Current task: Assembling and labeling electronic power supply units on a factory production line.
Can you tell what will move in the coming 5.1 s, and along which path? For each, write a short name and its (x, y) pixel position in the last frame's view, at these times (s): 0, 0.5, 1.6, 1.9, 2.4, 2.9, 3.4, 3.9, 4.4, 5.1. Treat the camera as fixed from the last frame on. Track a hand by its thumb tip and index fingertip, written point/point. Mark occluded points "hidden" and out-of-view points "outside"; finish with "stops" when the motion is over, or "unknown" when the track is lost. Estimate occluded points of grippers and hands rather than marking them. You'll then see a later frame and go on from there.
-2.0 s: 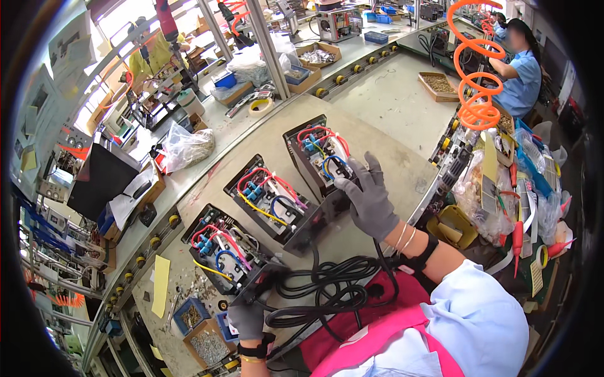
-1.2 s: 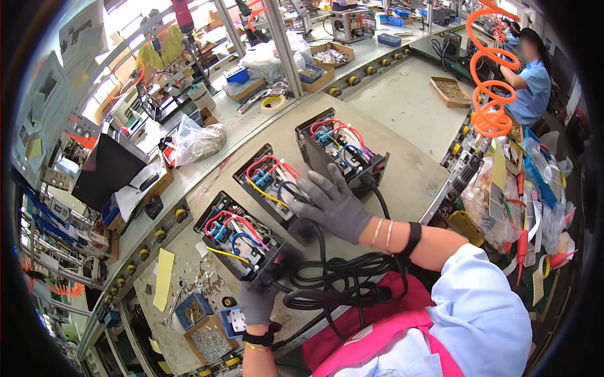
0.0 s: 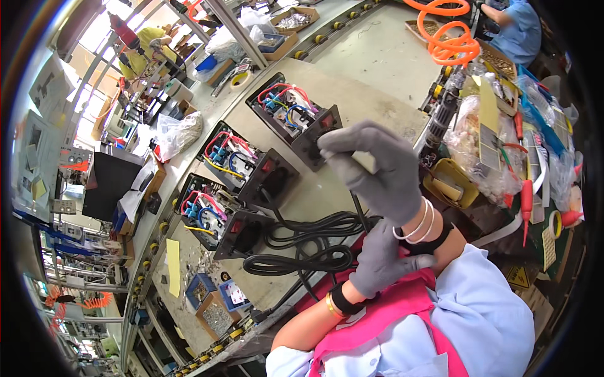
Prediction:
red squeeze bottle with nozzle: (527, 201) (527, 201) (527, 201) (527, 201) (527, 201) (527, 201) (527, 201) (527, 201) (527, 201) (499, 175)
left hand: (433, 263)/(414, 215) (433, 260)/(417, 219) (418, 257)/(403, 215) (416, 256)/(406, 222) (390, 258)/(395, 231) (406, 260)/(404, 241) (310, 275)/(292, 264) (282, 258)/(265, 255) stops
right hand: (339, 155)/(334, 141) (321, 171)/(320, 163) (352, 140)/(331, 138) (361, 143)/(342, 141) (347, 181)/(328, 182) (346, 231)/(336, 222) (379, 207)/(373, 195) (540, 150)/(539, 147) (531, 179)/(536, 173) (490, 152)/(502, 142)

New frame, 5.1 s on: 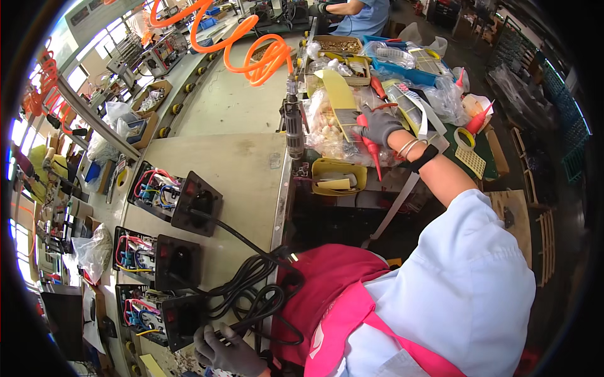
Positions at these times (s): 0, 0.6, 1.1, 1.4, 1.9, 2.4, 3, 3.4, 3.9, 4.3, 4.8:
long white strip of barcode labels: (422, 123) (411, 128) (385, 145) outside outside outside outside outside outside outside outside
left hand: (220, 325)/(209, 328) (223, 324)/(208, 326) (285, 332)/(247, 312) outside/(223, 353) unknown
right hand: (356, 128)/(366, 111) (408, 99)/(410, 85) (388, 118)/(365, 87) outside (278, 360)/(282, 354) outside outside outside/(203, 371) (222, 376)/(184, 367) outside/(184, 369) (226, 370)/(212, 372)

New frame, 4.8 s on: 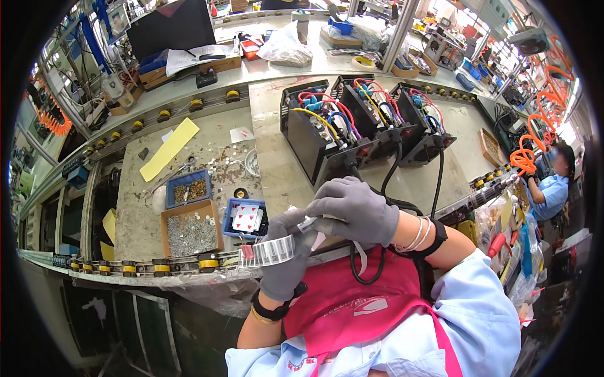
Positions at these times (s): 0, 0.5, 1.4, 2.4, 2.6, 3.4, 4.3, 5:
long white strip of barcode labels: (288, 243) (299, 242) (304, 251) (307, 260) (314, 253) (338, 247) (335, 250) (333, 252)
left hand: (317, 233)/(299, 213) (317, 238)/(303, 217) (320, 248)/(308, 226) (332, 259)/(315, 237) (341, 252)/(319, 226) (358, 240)/(344, 220) (353, 246)/(339, 223) (353, 250)/(338, 228)
right hand: (320, 226)/(310, 211) (341, 195)/(344, 190) (340, 174)/(344, 170) (354, 163)/(360, 159) (356, 213)/(352, 198) (378, 229)/(378, 222) (381, 145)/(384, 144) (379, 143)/(381, 139)

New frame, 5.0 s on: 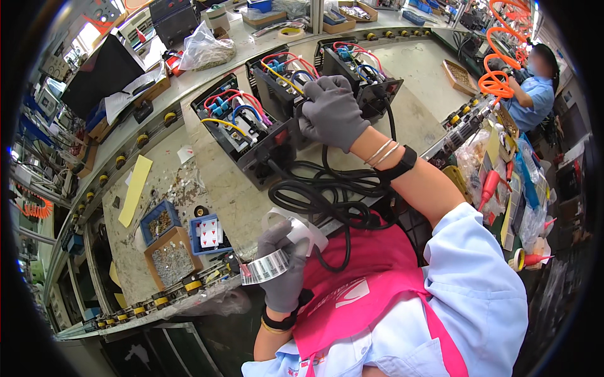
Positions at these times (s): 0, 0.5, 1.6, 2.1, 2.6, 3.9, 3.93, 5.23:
long white strip of barcode labels: (285, 252) (299, 246) (299, 246) (301, 247) (298, 250) (459, 267) (469, 269) hidden
left hand: (306, 244)/(284, 226) (330, 231)/(308, 207) (327, 231)/(310, 213) (329, 231)/(311, 213) (328, 236)/(313, 217) (405, 270)/(416, 236) (392, 267)/(400, 233) (267, 253)/(255, 243)
right hand: (308, 118)/(311, 112) (333, 222)/(321, 204) (368, 104)/(369, 100) (368, 105)/(370, 99) (362, 103)/(367, 99) (546, 214)/(552, 205) (546, 206)/(552, 196) (335, 133)/(324, 118)

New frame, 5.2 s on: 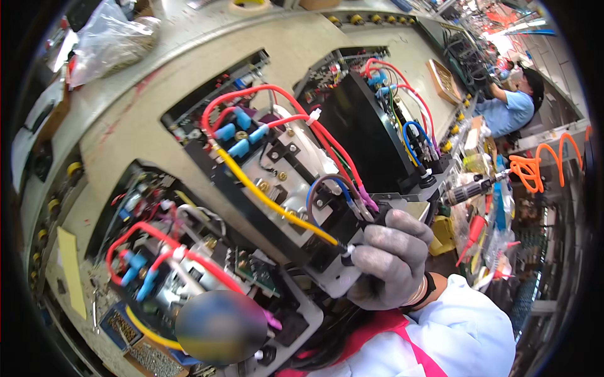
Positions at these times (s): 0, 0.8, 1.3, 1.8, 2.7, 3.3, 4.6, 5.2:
pneumatic screwdriver with orange coiled hose: (469, 191) (469, 191) (469, 191) (463, 175) (382, 336) (338, 307) (324, 302) (350, 327)
left hand: (265, 356)/(246, 348) (251, 365)/(234, 363) (125, 301)/(119, 299) (126, 305)/(116, 303) (196, 321)/(190, 313) (229, 331)/(217, 321) (223, 344)/(214, 340) (267, 369)/(273, 360)
right hand: (360, 262)/(352, 255) (366, 260)/(377, 223) (496, 220)/(507, 200) (492, 164)/(496, 162) (475, 364)/(443, 354) (379, 330)/(362, 338) (343, 339)/(318, 315) (386, 374)/(344, 346)

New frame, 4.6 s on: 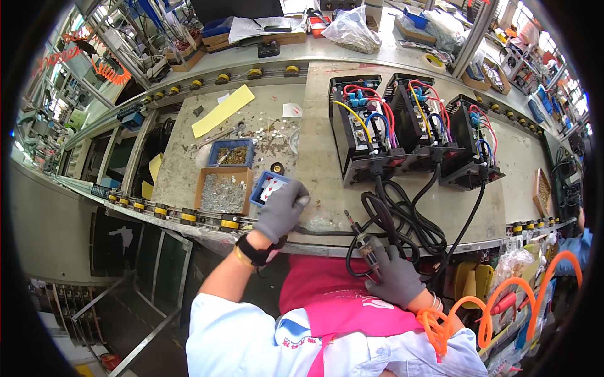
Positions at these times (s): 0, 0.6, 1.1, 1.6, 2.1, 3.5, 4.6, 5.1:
black open power supply unit with cord: (365, 130) (365, 130) (365, 130) (365, 130) (365, 130) (369, 142) stops
pneumatic screwdriver with orange coiled hose: (374, 261) (383, 275) (381, 280) (381, 280) (405, 274) (399, 252) (400, 252) (403, 258)
small brass screw: hidden (340, 228) (337, 238) (340, 240) (374, 210) (376, 191) stops
left hand: (307, 201)/(303, 197) (327, 221)/(335, 222) (327, 221)/(336, 229) (339, 226)/(341, 229) (360, 217)/(348, 197) (361, 197)/(353, 177) (340, 126)/(344, 115) (361, 162)/(364, 158)
right hand: (368, 285)/(376, 240) (386, 313)/(383, 254) (381, 317)/(384, 260) (381, 316)/(385, 260) (407, 313)/(406, 253) (401, 288)/(409, 227) stops

